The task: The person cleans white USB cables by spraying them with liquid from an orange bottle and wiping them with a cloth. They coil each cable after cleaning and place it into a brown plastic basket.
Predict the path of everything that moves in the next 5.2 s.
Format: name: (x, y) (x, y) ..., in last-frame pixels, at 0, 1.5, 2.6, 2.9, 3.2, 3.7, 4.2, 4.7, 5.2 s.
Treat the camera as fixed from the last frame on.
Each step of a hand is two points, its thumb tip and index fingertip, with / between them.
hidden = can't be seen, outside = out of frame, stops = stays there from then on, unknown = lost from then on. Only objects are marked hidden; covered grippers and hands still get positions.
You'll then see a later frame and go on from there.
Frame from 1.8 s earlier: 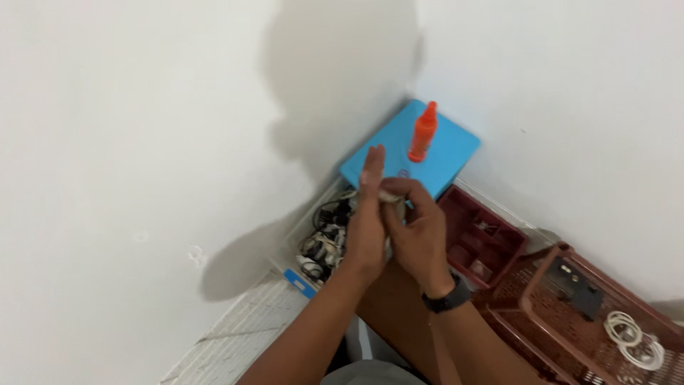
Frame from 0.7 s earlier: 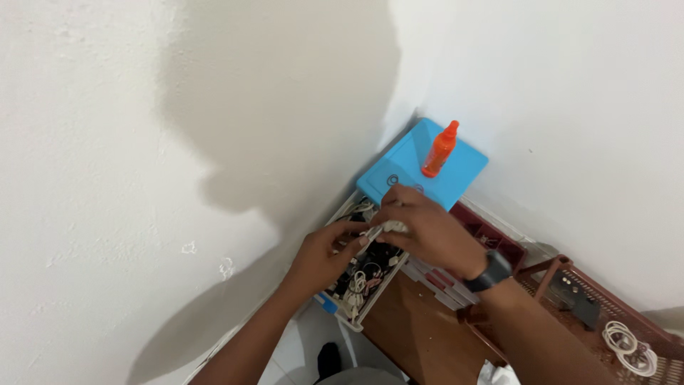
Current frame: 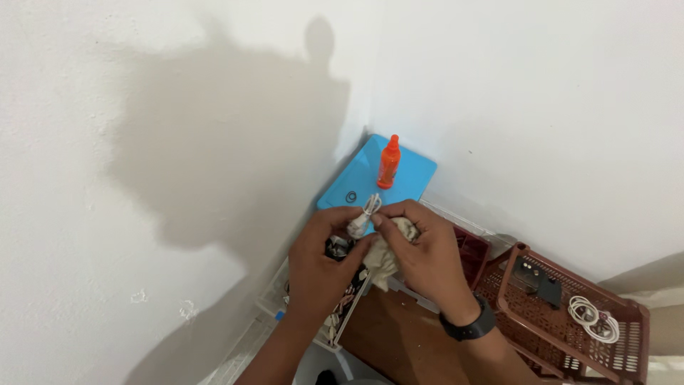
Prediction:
beige cleaning cloth: (387, 251) (432, 232) (415, 257) (415, 250) (428, 232) (415, 251) (408, 257) (410, 248) (412, 247)
white USB cable: (364, 216) (394, 219) (396, 215) (401, 208) (398, 221) (398, 227) (395, 234) (378, 238) (386, 224)
left hand: (370, 238)/(355, 212) (379, 223)/(389, 209) (389, 220)/(395, 205) (393, 221)/(396, 202) (383, 217)/(385, 199) (385, 232)/(392, 200) (385, 236)/(393, 211) (375, 222)/(379, 211) (388, 239)/(373, 254)
right hand: (378, 219)/(375, 220) (405, 220)/(414, 214) (416, 212)/(402, 212) (415, 212)/(410, 215) (410, 222)/(419, 216) (411, 224)/(411, 224) (407, 230)/(403, 230) (392, 249)/(396, 241) (390, 236)/(404, 233)

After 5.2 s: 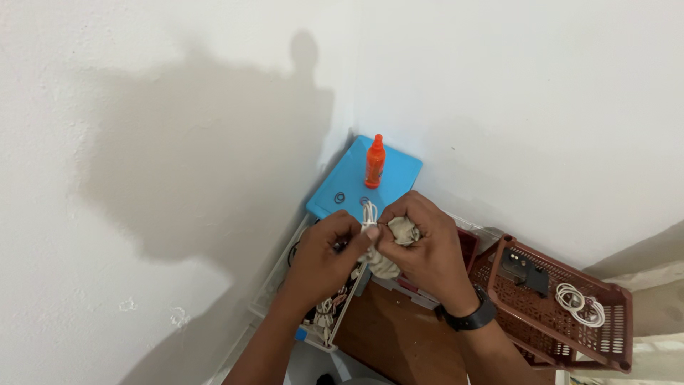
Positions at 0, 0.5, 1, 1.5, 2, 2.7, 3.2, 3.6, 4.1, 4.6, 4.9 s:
beige cleaning cloth: (395, 240) (401, 235) (384, 225) (389, 230) (478, 233) (587, 253) (614, 252) (512, 162) (468, 194) (534, 163) (515, 183)
white USB cable: (369, 218) (331, 203) (329, 215) (344, 208) (398, 208) (481, 196) (420, 251) (511, 279) (479, 260) (476, 240) (492, 254)
left hand: (372, 233)/(359, 248) (338, 209)/(330, 209) (331, 220)/(322, 215) (341, 213)/(338, 207) (342, 190)/(353, 198) (364, 161)/(378, 169) (448, 192)/(450, 185) (512, 187)/(507, 172) (471, 119)/(460, 123) (513, 124)/(508, 136) (537, 135)/(529, 139)
right hand: (373, 230)/(386, 226) (400, 215)/(401, 213) (380, 202)/(381, 198) (378, 198)/(376, 195) (494, 189)/(482, 189) (648, 213)/(595, 219) (669, 227)/(609, 223) (550, 184)/(520, 150) (485, 209)/(465, 214) (590, 166)/(546, 154) (540, 160)/(494, 147)

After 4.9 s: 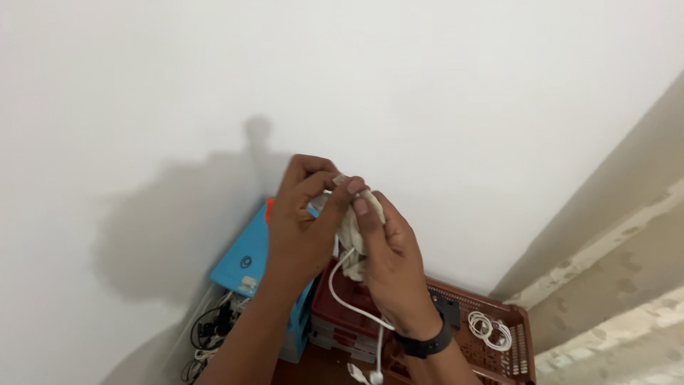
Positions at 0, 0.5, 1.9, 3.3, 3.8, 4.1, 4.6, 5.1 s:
beige cleaning cloth: (354, 222) (361, 276) (375, 259) (394, 210) (385, 213) (351, 233) (272, 269) (289, 243)
white USB cable: (340, 291) (358, 236) (382, 206) (347, 336) (366, 332) (325, 306) (235, 304) (265, 280)
left hand: (354, 182)/(358, 184) (326, 142)/(330, 171) (372, 207)/(379, 197) (388, 241)/(396, 228) (380, 231)/(377, 227) (330, 238)/(324, 226) (199, 286)/(195, 273) (198, 369)/(185, 358)
right hand: (365, 201)/(336, 193) (373, 263)/(355, 265) (384, 213)/(361, 202) (418, 196)/(394, 227) (389, 203)/(371, 205) (339, 225)/(336, 229) (256, 270)/(262, 264) (278, 245)/(286, 237)

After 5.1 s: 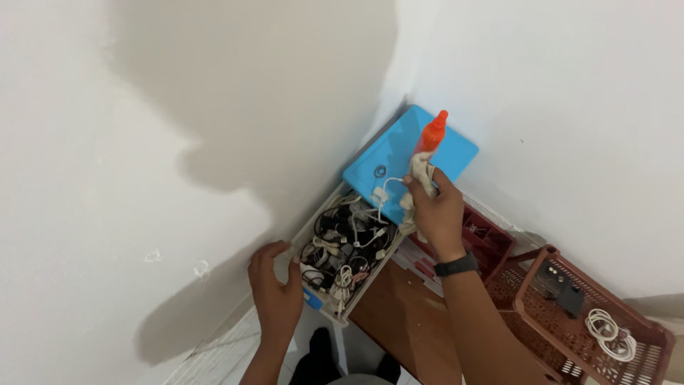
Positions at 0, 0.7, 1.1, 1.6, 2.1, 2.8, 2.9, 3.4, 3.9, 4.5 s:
beige cleaning cloth: (419, 182) (404, 185) (414, 193) (400, 188) (396, 188) (401, 189) (399, 190) (398, 198) (404, 196) (441, 253)
white USB cable: (379, 209) (377, 210) (386, 215) (386, 214) (383, 213) (387, 212) (386, 213) (371, 227) (374, 220) (396, 295)
clear plastic drawer full of cables: (342, 251) (331, 248) (340, 248) (334, 250) (334, 245) (337, 245) (337, 247) (329, 260) (328, 262) (369, 312)
left hand: (295, 261)/(287, 247) (305, 277)/(269, 269) (313, 278)/(277, 258) (304, 274)/(279, 246) (306, 269)/(283, 245) (309, 265)/(282, 239) (310, 269)/(281, 245) (293, 289)/(274, 267) (284, 296)/(272, 272) (316, 331)/(308, 293)
right hand: (409, 179)/(416, 174) (418, 206)/(397, 178) (402, 210)/(409, 185) (384, 228)/(388, 196) (382, 227)/(386, 200) (386, 223)/(390, 200) (386, 225)/(389, 202) (386, 225)/(388, 201) (392, 219)/(394, 198) (444, 243)/(441, 239)

